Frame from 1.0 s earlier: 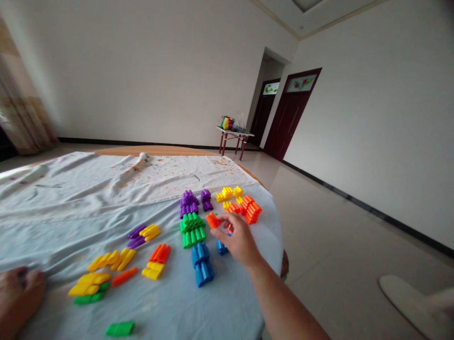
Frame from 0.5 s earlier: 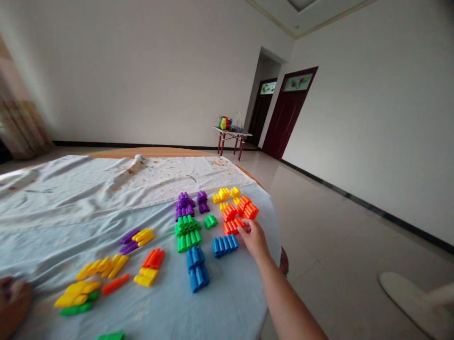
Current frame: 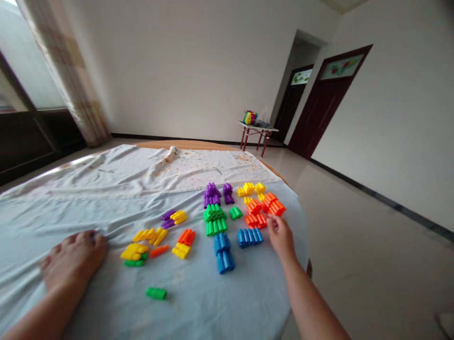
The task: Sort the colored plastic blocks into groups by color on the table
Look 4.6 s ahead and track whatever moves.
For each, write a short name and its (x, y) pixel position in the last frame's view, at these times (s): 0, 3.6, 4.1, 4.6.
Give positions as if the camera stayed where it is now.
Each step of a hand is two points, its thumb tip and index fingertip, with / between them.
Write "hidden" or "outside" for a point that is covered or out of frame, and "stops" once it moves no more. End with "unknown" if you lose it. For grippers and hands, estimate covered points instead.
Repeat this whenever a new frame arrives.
short yellow block: (181, 250) (257, 186) hidden hidden
right hand: (269, 219)/(267, 216) (261, 188)/(259, 188) (245, 197)/(248, 196) (231, 195)/(224, 195)

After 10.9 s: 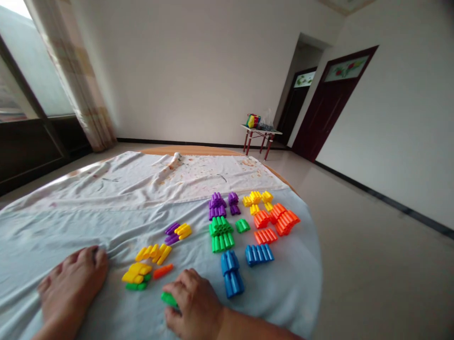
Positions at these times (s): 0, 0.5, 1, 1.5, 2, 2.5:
small green block: (170, 299) (175, 290) (176, 291) (227, 242) (220, 242) (222, 246)
right hand: (165, 316)/(162, 292) (170, 304)/(168, 283) (176, 300)/(170, 286) (223, 246)/(221, 238) (220, 240)/(222, 240) (135, 293)/(136, 272)

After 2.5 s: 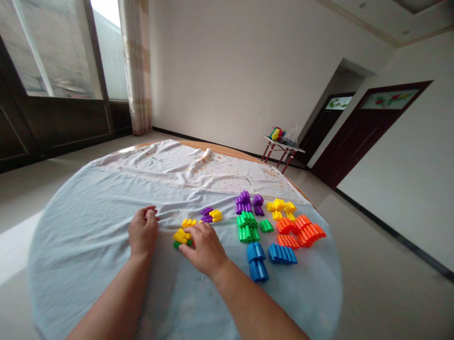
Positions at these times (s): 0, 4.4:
stacked yellow blocks: (182, 236) (281, 201)
right hand: (180, 249)/(182, 233) (285, 197)/(280, 198)

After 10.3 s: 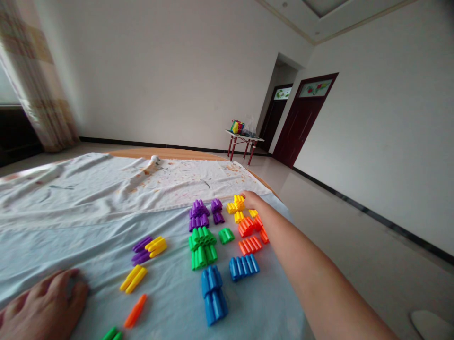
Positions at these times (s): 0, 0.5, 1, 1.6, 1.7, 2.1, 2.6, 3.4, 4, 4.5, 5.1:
long yellow two-peg block: (133, 279) (133, 279) (133, 279) (133, 279) (137, 280) (156, 277) (154, 287) (232, 201) hidden hidden hidden
yellow three-peg block: (156, 246) (156, 246) (156, 246) (156, 246) (156, 246) (156, 246) (156, 246) (156, 246) (156, 246) (155, 248) (149, 254)
right hand: (240, 206)/(239, 201) (232, 202)/(239, 194) (234, 199)/(238, 189) (132, 293)/(117, 294) (136, 291)/(123, 290) (146, 298)/(154, 279) (149, 295)/(138, 289) (234, 206)/(227, 197) (233, 204)/(224, 199) (161, 249)/(148, 242) (144, 268)/(144, 253)

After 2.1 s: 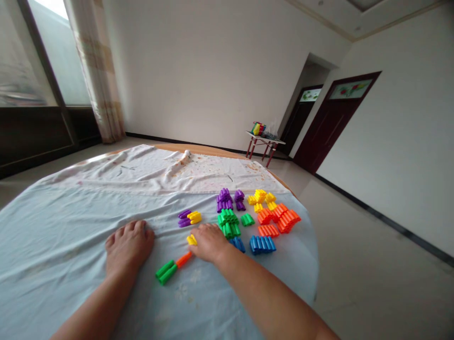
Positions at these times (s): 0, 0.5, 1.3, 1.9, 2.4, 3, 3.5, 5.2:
long yellow two-peg block: (192, 240) (190, 247) (252, 194) hidden hidden hidden hidden hidden
yellow three-peg block: (194, 217) (194, 217) (194, 217) (194, 217) (194, 217) (191, 220) (190, 243) (190, 243)
right hand: (190, 247)/(194, 237) (191, 246)/(184, 241) (255, 197)/(248, 189) (254, 195)/(246, 190) (199, 218)/(190, 211) (188, 227)/(187, 218) (191, 231)/(192, 222) (247, 196)/(248, 193)

